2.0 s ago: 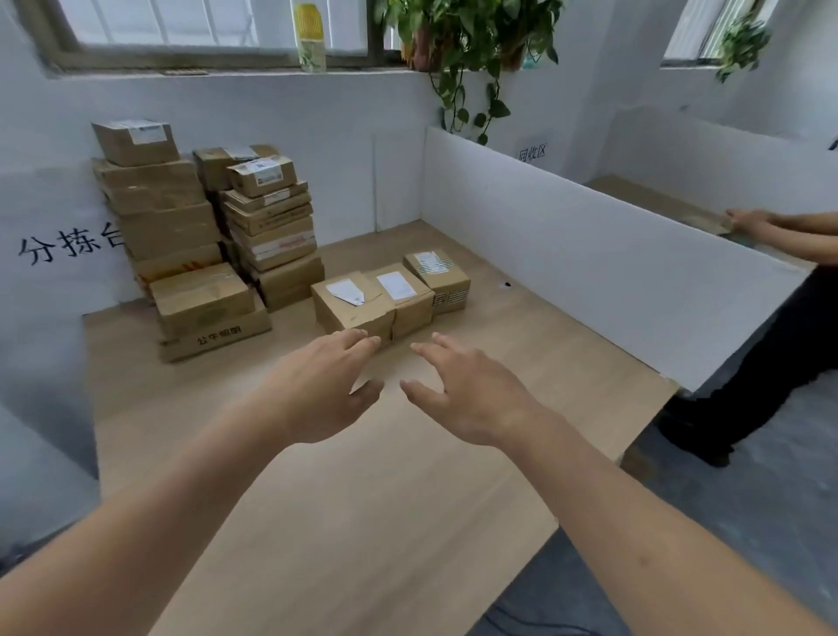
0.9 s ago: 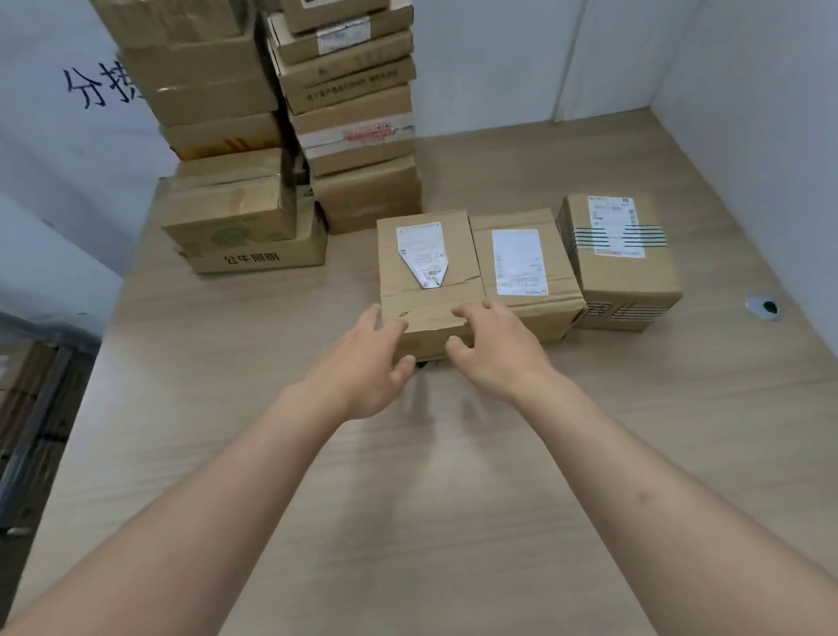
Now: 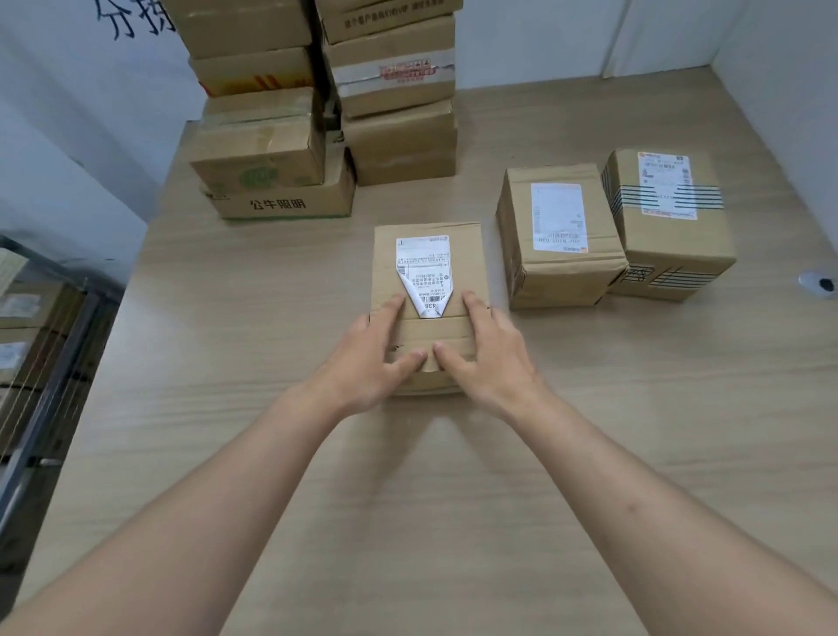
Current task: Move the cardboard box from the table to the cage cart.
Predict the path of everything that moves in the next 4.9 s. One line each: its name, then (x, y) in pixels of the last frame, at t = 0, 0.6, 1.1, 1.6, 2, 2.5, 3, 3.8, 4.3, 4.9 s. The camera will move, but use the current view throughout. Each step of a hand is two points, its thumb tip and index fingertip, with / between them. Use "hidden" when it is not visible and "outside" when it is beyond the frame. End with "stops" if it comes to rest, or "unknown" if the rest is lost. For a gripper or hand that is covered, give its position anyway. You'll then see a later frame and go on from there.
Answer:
cardboard box with folded label corners: (429, 302) (337, 345) outside outside hidden hidden outside outside outside outside
left hand: (422, 352)/(397, 292) (269, 521)/(217, 351) unknown
right hand: (435, 342)/(467, 288) (291, 491)/(370, 344) unknown

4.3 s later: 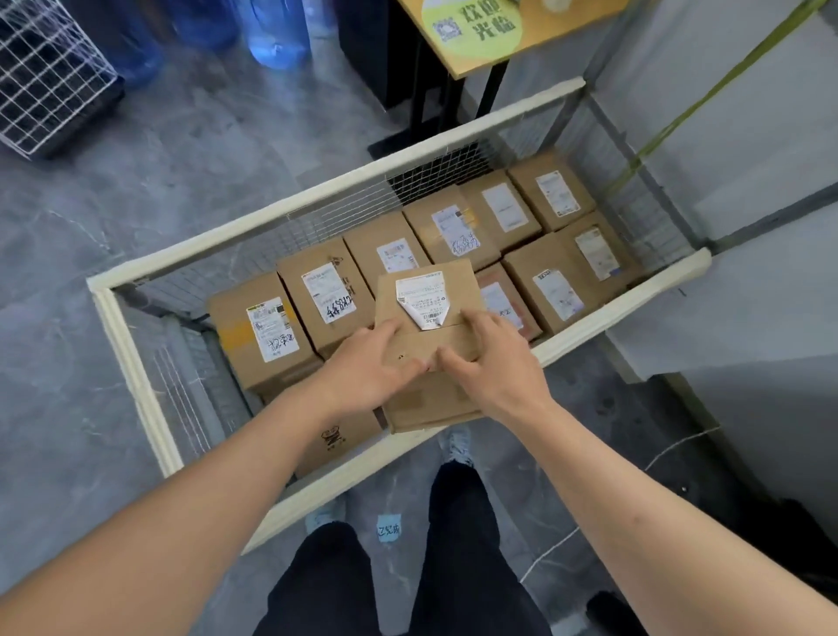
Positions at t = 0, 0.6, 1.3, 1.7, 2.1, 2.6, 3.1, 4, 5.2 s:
cardboard box with folded label corners: (429, 334) (437, 317) (440, 335) (438, 338) (438, 343) (438, 343) (438, 343) hidden hidden
left hand: (426, 355)/(400, 319) (441, 335)/(414, 317) (453, 347)/(428, 329) (432, 364)/(418, 324) (437, 332)/(428, 309) (491, 331)/(492, 279) unknown
right hand: (442, 344)/(462, 308) (455, 316)/(450, 301) (467, 356)/(450, 321) (461, 349)/(449, 324) (457, 326)/(455, 311) (508, 325)/(521, 301) unknown

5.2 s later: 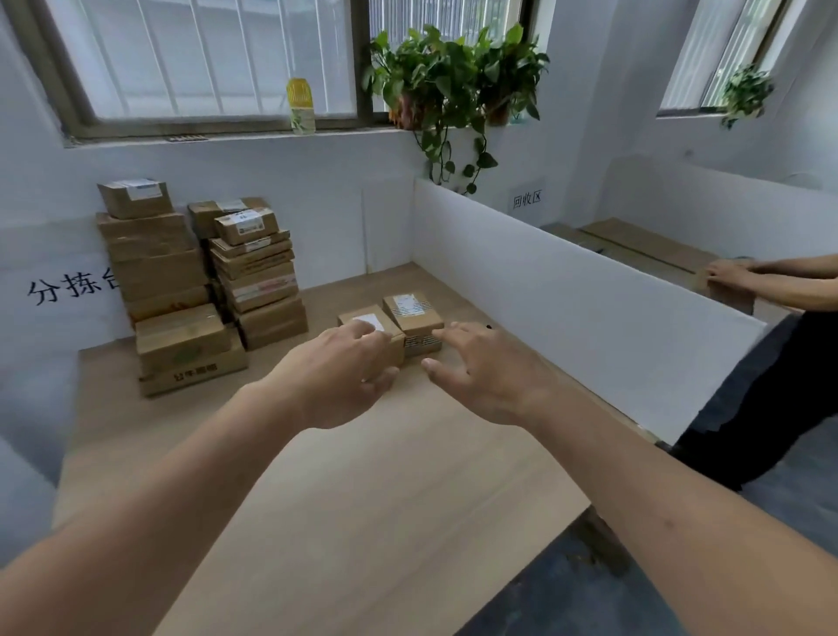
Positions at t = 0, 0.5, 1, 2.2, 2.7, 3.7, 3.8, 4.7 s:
creased cardboard box with white label: (372, 327) (372, 327) (372, 327) (374, 344) (382, 327) (399, 272) (400, 277) (61, 585)
left hand: (397, 366)/(390, 335) (408, 334)/(396, 318) (390, 319)/(377, 316) (376, 354)/(358, 339) (387, 342)/(368, 322) (420, 289)/(373, 247) (427, 293)/(376, 252) (119, 628)/outside
right hand: (426, 358)/(434, 337) (430, 329)/(434, 314) (410, 318)/(410, 311) (390, 348)/(390, 333) (398, 337)/(400, 312) (428, 280)/(425, 240) (432, 284)/(425, 244) (125, 616)/(74, 511)

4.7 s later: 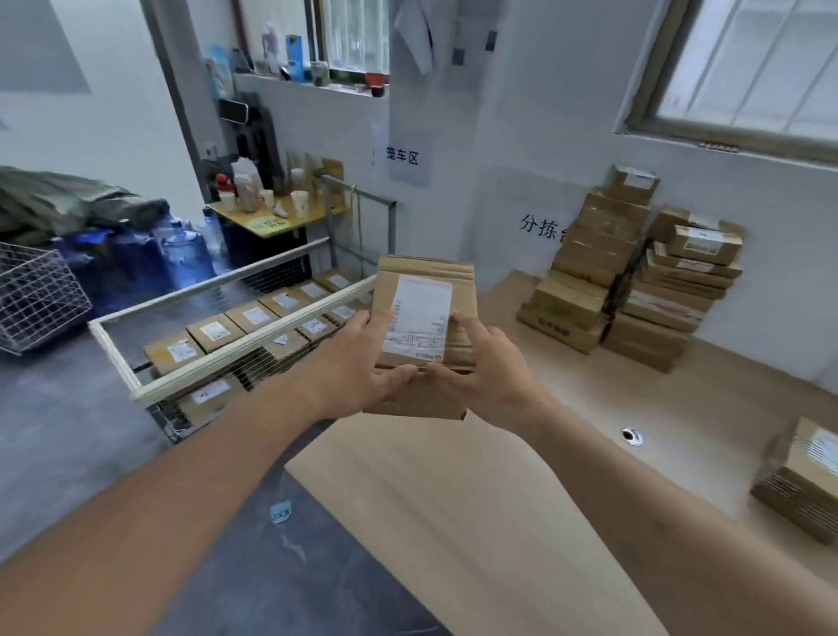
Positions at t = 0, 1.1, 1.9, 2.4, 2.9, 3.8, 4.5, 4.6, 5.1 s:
creased cardboard box with white label: (422, 333) (186, 287) (174, 289) (201, 302) (229, 334) (242, 356) stops
left hand: (419, 364)/(393, 301) (188, 300)/(168, 278) (170, 298)/(165, 289) (201, 306)/(191, 305) (229, 339)/(221, 339) (235, 369)/(231, 356) (213, 327)/(213, 327) (206, 316)/(206, 316) (162, 254)/(170, 244)
right hand: (424, 361)/(449, 305) (193, 299)/(206, 272) (174, 295)/(190, 284) (208, 301)/(213, 295) (242, 333)/(238, 330) (253, 357)/(247, 355) (224, 323)/(230, 323) (216, 313)/(223, 313) (169, 249)/(185, 245)

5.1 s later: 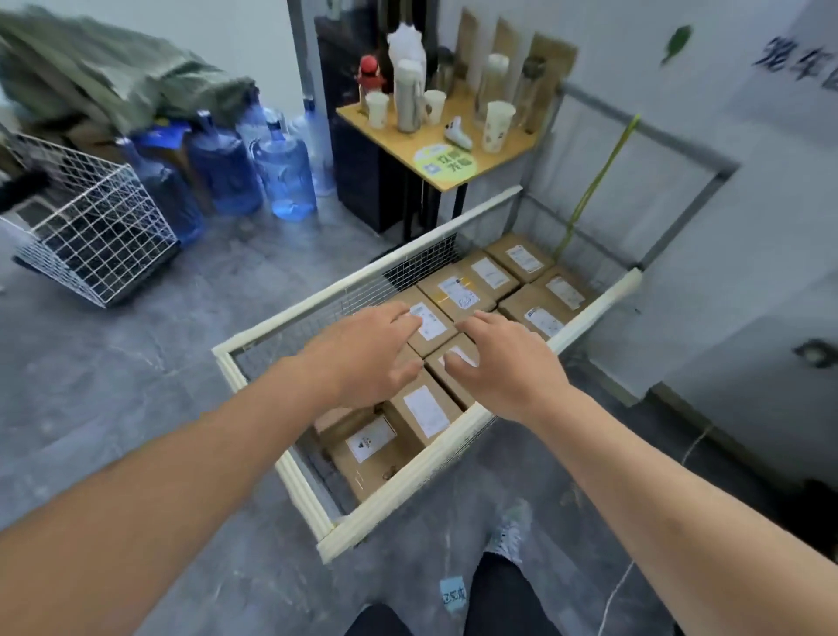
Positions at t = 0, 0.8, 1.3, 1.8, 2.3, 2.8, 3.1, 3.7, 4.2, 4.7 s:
left hand: (426, 359)/(424, 314) outside unknown
right hand: (445, 350)/(457, 319) outside unknown

